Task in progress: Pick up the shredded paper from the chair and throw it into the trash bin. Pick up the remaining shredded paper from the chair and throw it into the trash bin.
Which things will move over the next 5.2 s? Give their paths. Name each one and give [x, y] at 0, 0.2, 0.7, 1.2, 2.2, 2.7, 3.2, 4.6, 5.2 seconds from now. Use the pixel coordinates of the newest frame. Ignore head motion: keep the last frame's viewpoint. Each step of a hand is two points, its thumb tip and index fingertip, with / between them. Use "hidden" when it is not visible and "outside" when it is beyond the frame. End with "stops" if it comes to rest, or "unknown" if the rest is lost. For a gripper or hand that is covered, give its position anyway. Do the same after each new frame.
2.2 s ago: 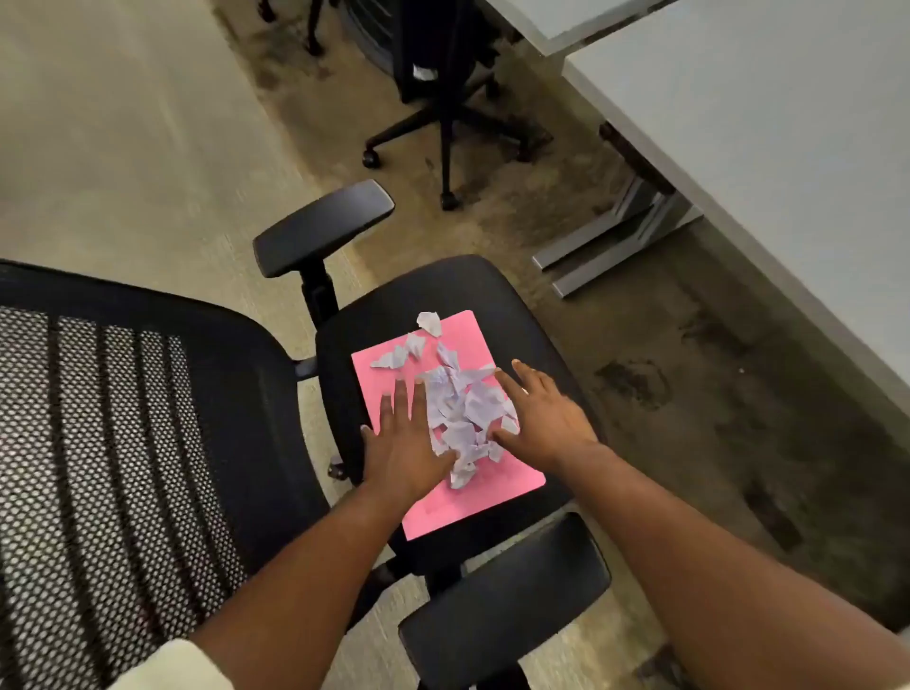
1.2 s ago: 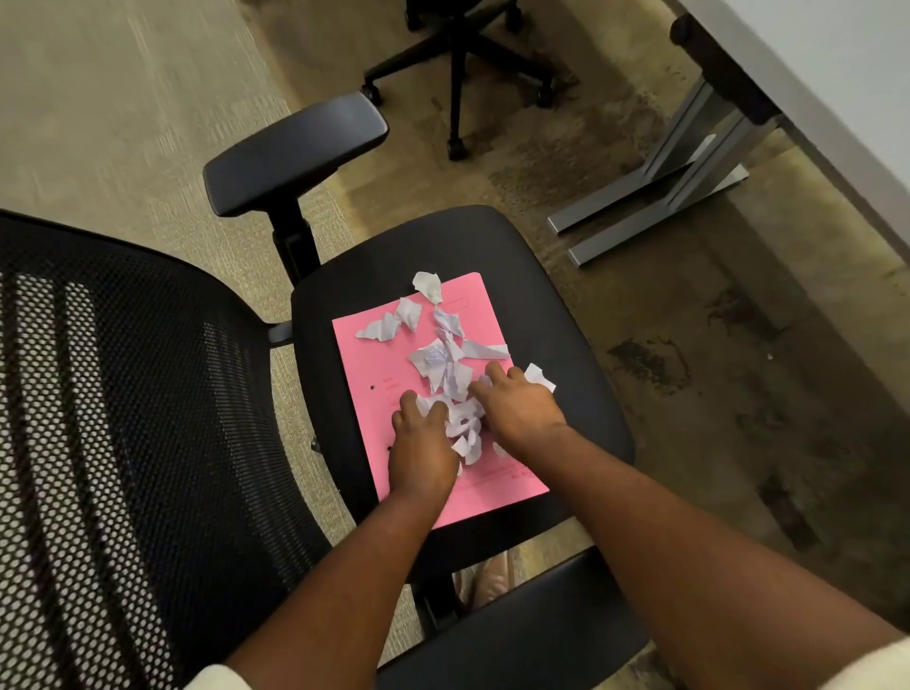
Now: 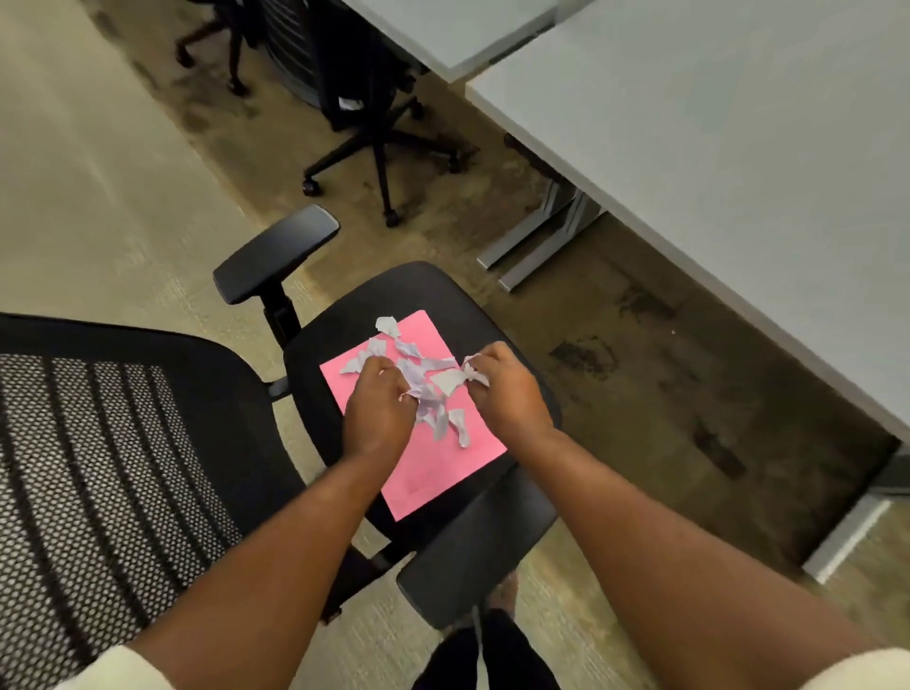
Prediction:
large bunch of white paper scraps: [434, 381] [466, 376] [644, 433] [881, 614] outside outside outside outside hidden
left hand: [412, 394]/[409, 386] [447, 400]/[447, 397] [669, 482]/[675, 480] outside outside outside outside outside [479, 360]/[452, 289]
right hand: [466, 380]/[462, 371] [509, 388]/[504, 380] [777, 501]/[776, 475] outside outside outside outside outside [592, 352]/[654, 278]

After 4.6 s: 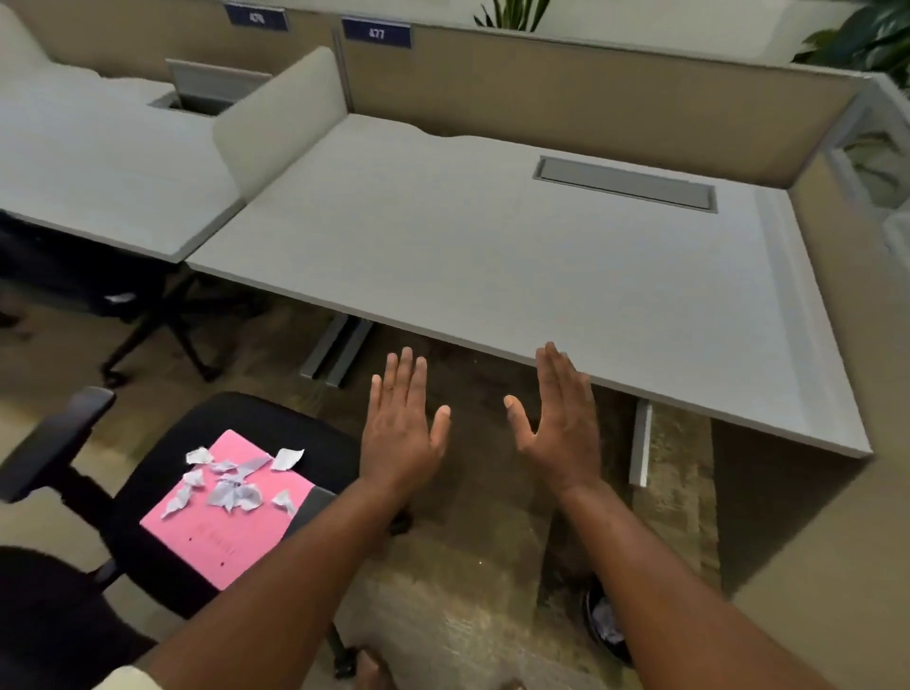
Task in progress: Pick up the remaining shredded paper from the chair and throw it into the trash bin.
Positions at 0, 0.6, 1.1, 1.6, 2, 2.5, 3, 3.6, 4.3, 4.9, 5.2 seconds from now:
medium bunch of white paper scraps: [237, 492] [237, 492] [237, 492] [237, 492] [237, 492] [252, 481] [267, 499] [265, 480] [299, 409] [512, 415] [619, 458]
left hand: [442, 406]/[417, 358] [198, 422]/[169, 388] [131, 485]/[92, 466] [207, 485]/[178, 470] [259, 490]/[229, 477] [257, 490]/[242, 476] [240, 497]/[240, 491] [236, 490]/[234, 483] [259, 427]/[254, 422] [500, 446]/[501, 439] [633, 493]/[637, 485]
right hand: [513, 398]/[547, 349] [261, 384]/[279, 332] [188, 441]/[199, 393] [233, 469]/[232, 431] [266, 484]/[246, 457] [260, 475]/[256, 477] [283, 519]/[275, 497] [266, 475]/[261, 474] [292, 419]/[291, 416] [545, 452]/[547, 447] [668, 511]/[673, 504]

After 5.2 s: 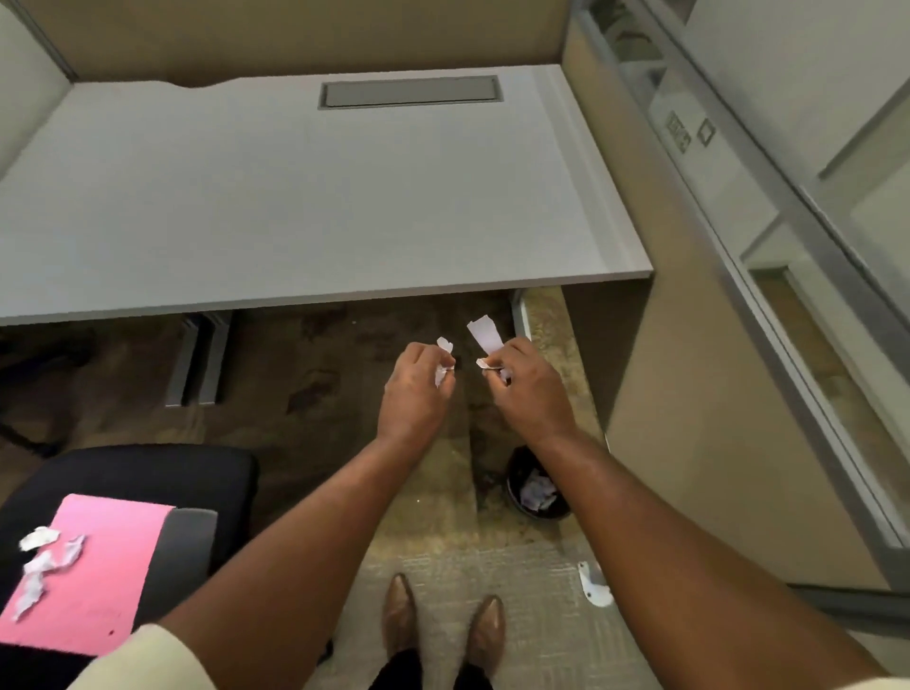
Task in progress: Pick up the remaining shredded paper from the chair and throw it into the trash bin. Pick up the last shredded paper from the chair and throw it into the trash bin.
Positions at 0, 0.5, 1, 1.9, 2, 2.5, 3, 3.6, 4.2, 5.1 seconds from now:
medium bunch of white paper scraps: [468, 353] [565, 404] [566, 459] [539, 494] stops
left hand: [452, 373]/[452, 364] [566, 407]/[569, 401] [566, 450]/[569, 444] [560, 470]/[563, 457] [560, 464]/[563, 452] [552, 418]/[545, 391] [447, 386]/[420, 341] [160, 431]/[112, 394] outside [14, 598]/outside
right hand: [487, 376]/[489, 369] [593, 424]/[592, 420] [578, 466]/[578, 459] [566, 479]/[572, 463] [567, 472]/[575, 459] [574, 420]/[588, 404] [493, 383]/[515, 337] [245, 383]/[256, 323] outside [22, 571]/outside

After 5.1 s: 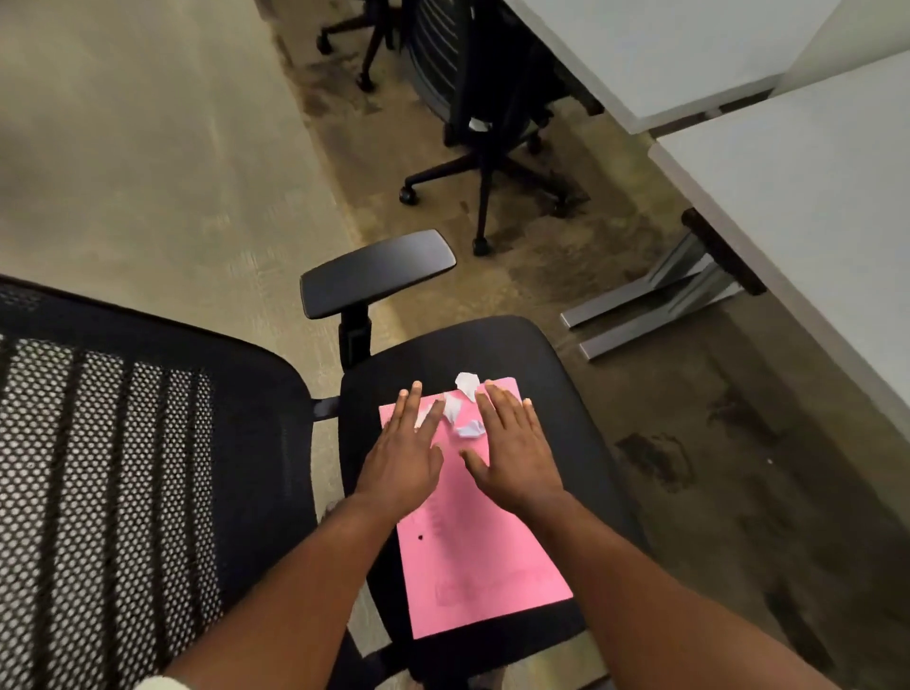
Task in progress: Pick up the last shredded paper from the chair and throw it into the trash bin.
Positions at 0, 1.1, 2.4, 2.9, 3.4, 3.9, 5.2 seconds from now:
small bunch of white paper scraps: [455, 408] [459, 459] outside outside outside outside outside
left hand: [433, 445]/[437, 394] [443, 460]/[450, 459] outside outside outside outside outside
right hand: [461, 443]/[477, 390] [483, 457]/[470, 450] outside outside outside outside outside

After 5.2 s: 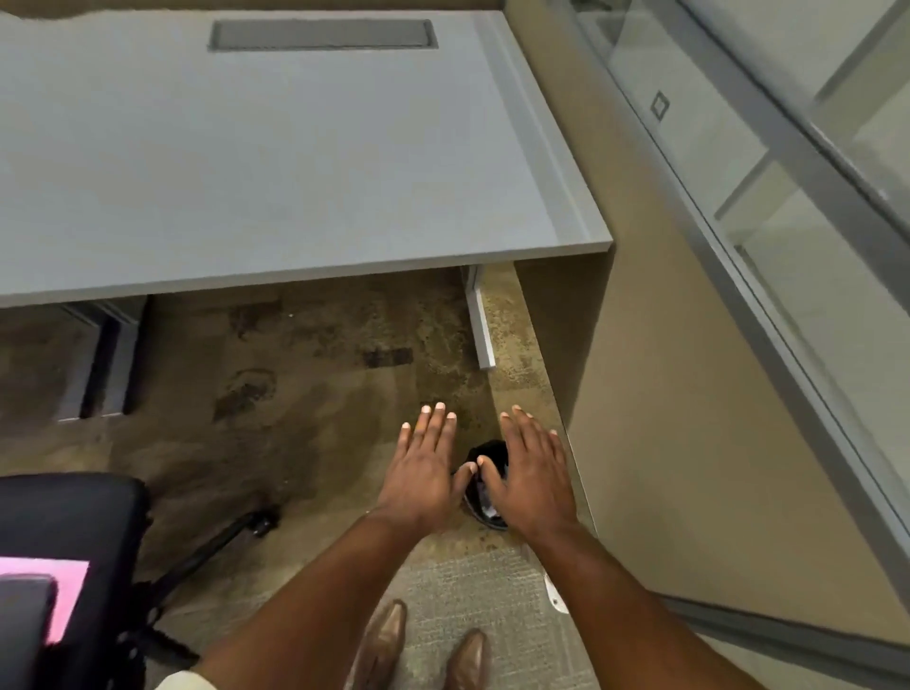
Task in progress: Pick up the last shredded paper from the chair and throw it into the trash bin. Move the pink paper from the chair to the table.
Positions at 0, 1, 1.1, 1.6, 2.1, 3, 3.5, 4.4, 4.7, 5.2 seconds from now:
pink paper folder: [50, 586] [50, 586] [50, 586] [50, 586] [50, 586] [32, 633] outside outside outside outside
left hand: [468, 457]/[445, 409] outside outside outside outside outside outside outside outside outside
right hand: [481, 453]/[502, 411] [3, 509]/[21, 423] outside outside outside outside outside outside outside [4, 21]/outside

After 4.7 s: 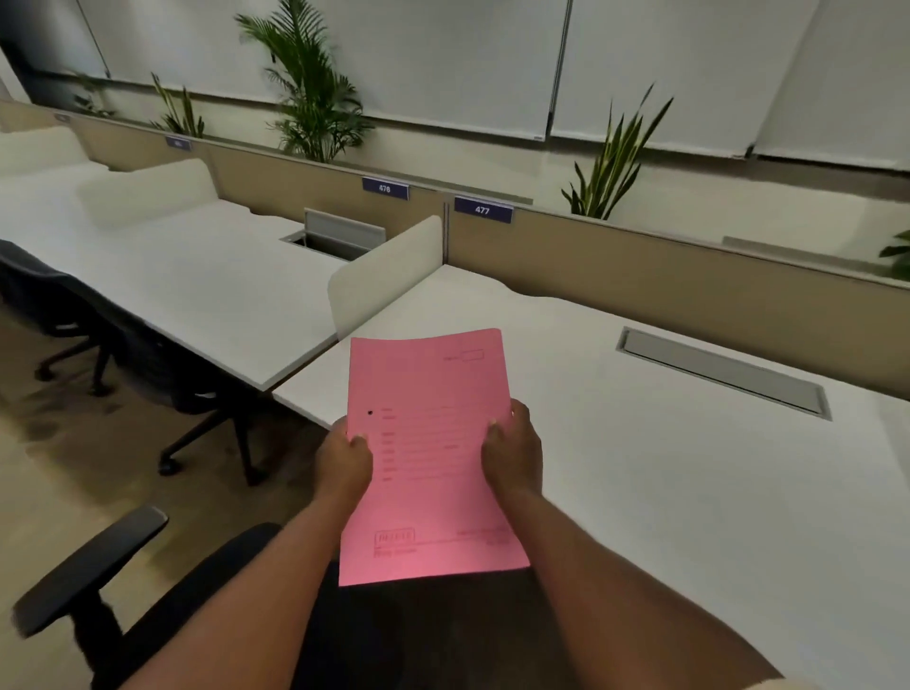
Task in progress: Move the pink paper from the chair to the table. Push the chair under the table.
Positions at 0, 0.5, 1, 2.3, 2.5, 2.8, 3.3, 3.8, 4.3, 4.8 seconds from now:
pink paper folder: [431, 454] [531, 403] [547, 349] [568, 339] stops
left hand: [360, 435]/[373, 427] [470, 375]/[471, 364] [498, 333]/[492, 312] [538, 321]/[534, 314] [539, 320]/[534, 313] [537, 314]/[529, 306] [529, 315]/[521, 308] [499, 369]/[493, 360] [393, 450]/[391, 429] [96, 667]/[142, 605]
right hand: [497, 425]/[499, 405] [592, 398]/[595, 371] [593, 355]/[604, 330] [600, 343]/[609, 341] [603, 341]/[611, 340] [599, 337]/[610, 332] [594, 338]/[604, 332] [592, 398]/[595, 390] [507, 490]/[515, 474] outside

